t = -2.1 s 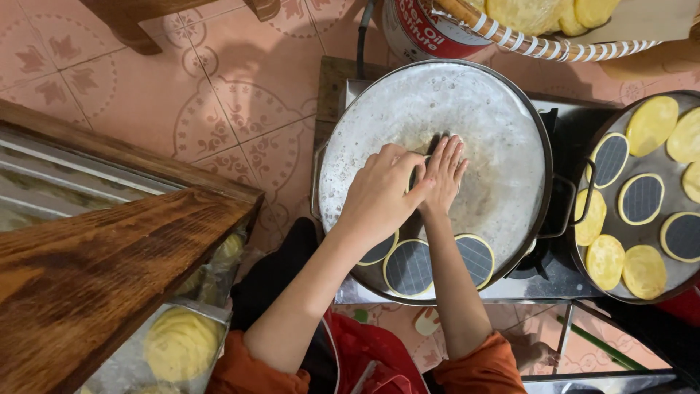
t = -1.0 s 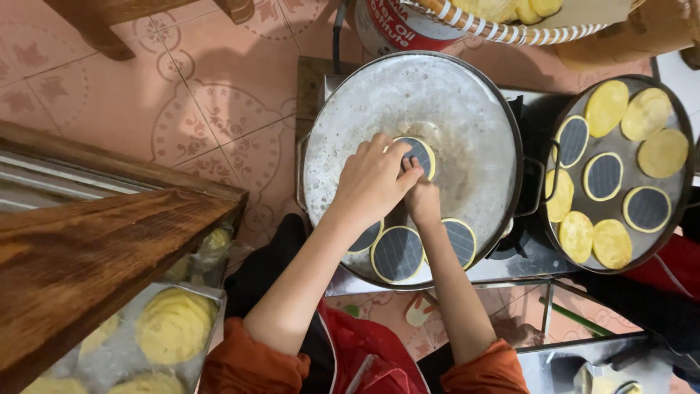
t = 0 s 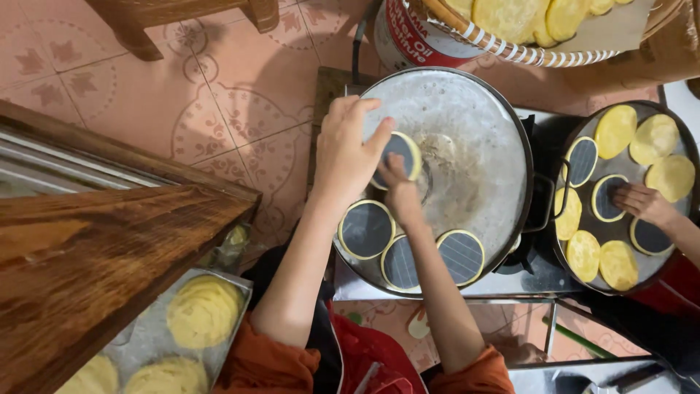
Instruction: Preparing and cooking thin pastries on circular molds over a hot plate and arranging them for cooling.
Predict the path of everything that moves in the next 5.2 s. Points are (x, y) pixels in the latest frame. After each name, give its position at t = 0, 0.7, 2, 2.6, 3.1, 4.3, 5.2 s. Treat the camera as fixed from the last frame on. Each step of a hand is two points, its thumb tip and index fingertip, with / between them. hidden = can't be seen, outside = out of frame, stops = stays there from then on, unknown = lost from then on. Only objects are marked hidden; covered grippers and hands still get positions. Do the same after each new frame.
round gray mold with yellow dough: (395, 160) (360, 158) hidden (339, 168) stops
round gray mold with yellow dough: hidden hidden outside outside outside (460, 296) (420, 123)
round gray mold with yellow dough: hidden hidden hidden outside outside outside (445, 180)
left hand: (394, 128)/(378, 108) (382, 166)/(379, 165) outside outside outside (414, 263)/(448, 242) (360, 102)/(384, 92)
right hand: (395, 186)/(382, 163) (527, 285)/(534, 265) outside outside outside outside (446, 211)/(447, 188)

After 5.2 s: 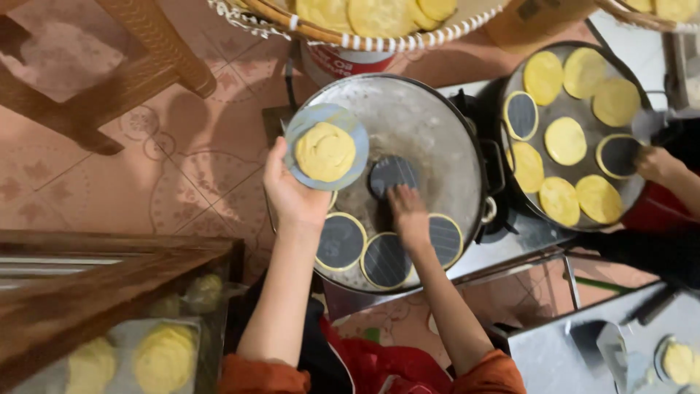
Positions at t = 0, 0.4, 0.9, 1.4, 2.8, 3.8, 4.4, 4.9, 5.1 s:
round gray mold with yellow dough: (326, 148) (319, 139) (312, 140) (313, 145) (305, 155) (373, 206) (380, 200) (385, 195) (387, 196)
round gray mold with yellow dough: (394, 180) (382, 185) (381, 184) (383, 187) (382, 194) (449, 198) stops
left hand: (279, 142)/(299, 127) (274, 135)/(293, 119) (268, 136)/(286, 120) (269, 142)/(286, 126) (258, 150)/(279, 132) (363, 168)/(349, 156) (341, 156)/(347, 150) stops
right hand: (411, 205)/(405, 184) (372, 167)/(385, 140) (371, 165)/(385, 140) (370, 165)/(387, 141) (384, 202)/(378, 176) (428, 197)/(378, 188) (379, 181)/(394, 155) (369, 178)/(388, 152) (368, 177)/(388, 152)

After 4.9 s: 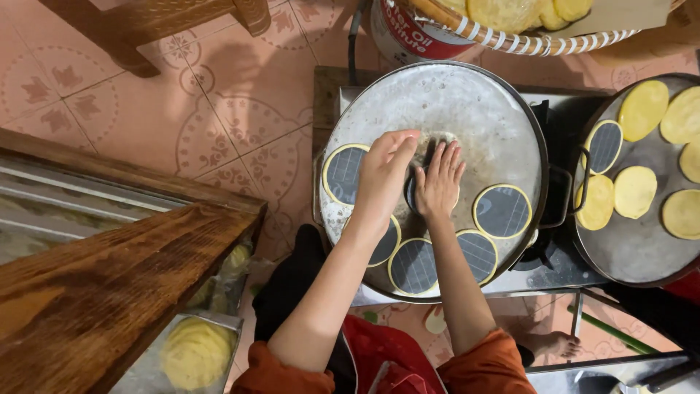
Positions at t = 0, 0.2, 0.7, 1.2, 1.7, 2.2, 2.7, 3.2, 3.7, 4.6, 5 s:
round gray mold with yellow dough: (430, 188) (432, 190) (425, 187) (413, 188) (499, 147) (486, 141) stops
left hand: (409, 141)/(417, 135) (410, 141)/(417, 136) (407, 138)/(414, 133) (396, 137)/(403, 133) (402, 131)/(409, 127) (410, 164)/(409, 152) (319, 293)/(324, 268) (426, 295)/(427, 279) outside outside outside
right hand: (418, 167)/(445, 143) (417, 166)/(445, 142) (417, 182)/(431, 159) (414, 192)/(413, 169) (494, 163)/(500, 130) (425, 332)/(425, 322) (375, 242)/(370, 239) (404, 285)/(396, 284) outside outside outside

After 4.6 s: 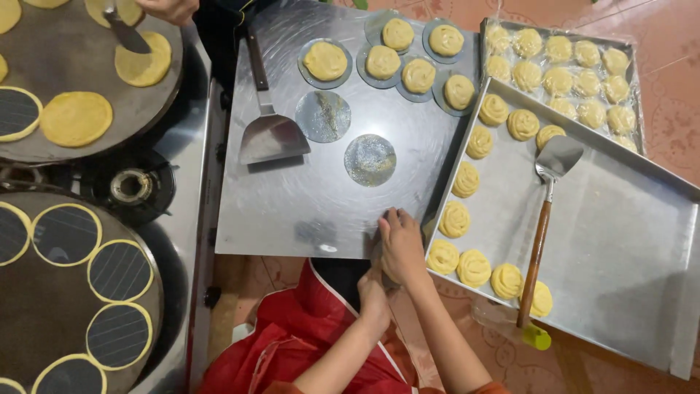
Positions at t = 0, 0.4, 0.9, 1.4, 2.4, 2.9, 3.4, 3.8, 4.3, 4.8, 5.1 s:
round gray mold with yellow dough: (349, 250) (305, 281) (297, 298) (285, 295) (262, 306) (152, 343) outside outside outside outside outside
round gray mold with yellow dough: hidden hidden hidden (403, 222) (352, 215) (299, 239) (92, 309) (41, 286) (44, 304) (43, 303) (36, 309)
left hand: (375, 257)/(387, 261) (280, 283)/(296, 273) (264, 301)/(283, 289) (256, 301)/(273, 288) (234, 306)/(254, 288) (133, 347)/(159, 315) outside outside outside outside outside
right hand: (384, 224)/(393, 210) (427, 278)/(432, 265) (433, 267)/(426, 259) (411, 262)/(409, 256) (350, 236)/(379, 204) (292, 243)/(295, 229) (91, 316)/(75, 297) (43, 295)/(22, 294) (12, 324)/outside (9, 322)/outside outside

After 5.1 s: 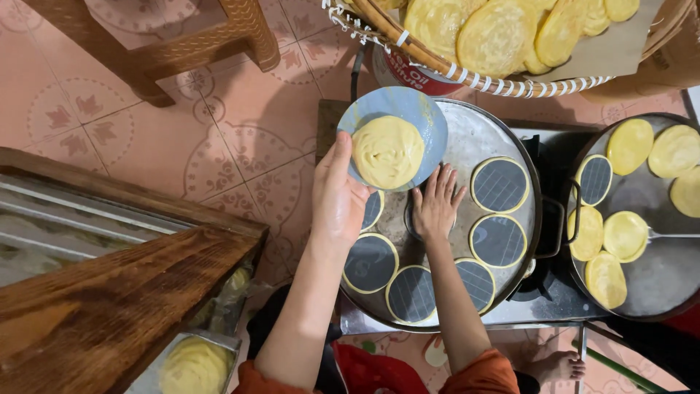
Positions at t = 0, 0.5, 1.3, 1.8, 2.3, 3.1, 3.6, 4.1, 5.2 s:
round gray mold with yellow dough: (390, 140) (395, 142) (390, 144) (387, 143) (379, 153) (434, 226) (420, 224) (426, 217) (427, 212)
round gray mold with yellow dough: (429, 217) (427, 215) (422, 218) (424, 212) (433, 207) (448, 144) stops
left hand: (338, 136)/(368, 127) (340, 136)/(371, 129) (340, 139)/(368, 127) (336, 137)/(365, 124) (332, 145)/(358, 135) (416, 181)/(406, 171) (407, 167)/(407, 163) (405, 156)/(406, 152) (401, 155)/(403, 155)
right hand: (415, 188)/(439, 167) (424, 203)/(439, 177) (415, 225)/(411, 204) (424, 233)/(410, 218) (425, 229)/(415, 200) (484, 226)/(447, 202) (418, 210)/(435, 184) (412, 197)/(430, 171) (416, 188)/(438, 166)

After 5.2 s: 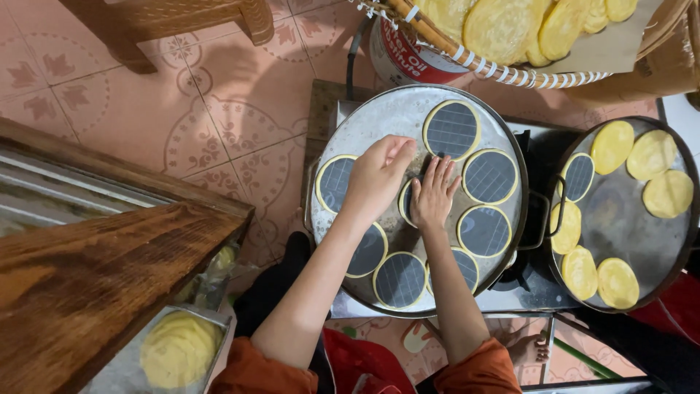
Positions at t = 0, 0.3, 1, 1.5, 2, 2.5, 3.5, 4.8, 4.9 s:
round gray mold with yellow dough: (424, 202) (425, 203) (419, 203) (422, 202) (424, 197) (389, 132) (406, 168) hidden hidden
left hand: (411, 143)/(410, 143) (407, 142)/(407, 140) (399, 144)/(403, 144) (399, 143)/(403, 140) (399, 143)/(403, 141) (397, 140)/(402, 139) (408, 184)/(407, 172) outside outside
right hand: (414, 177)/(438, 156) (419, 199)/(435, 172) (405, 209)/(402, 189) (420, 214)/(416, 204) (418, 209)/(417, 191) (406, 148)/(410, 137) outside outside outside

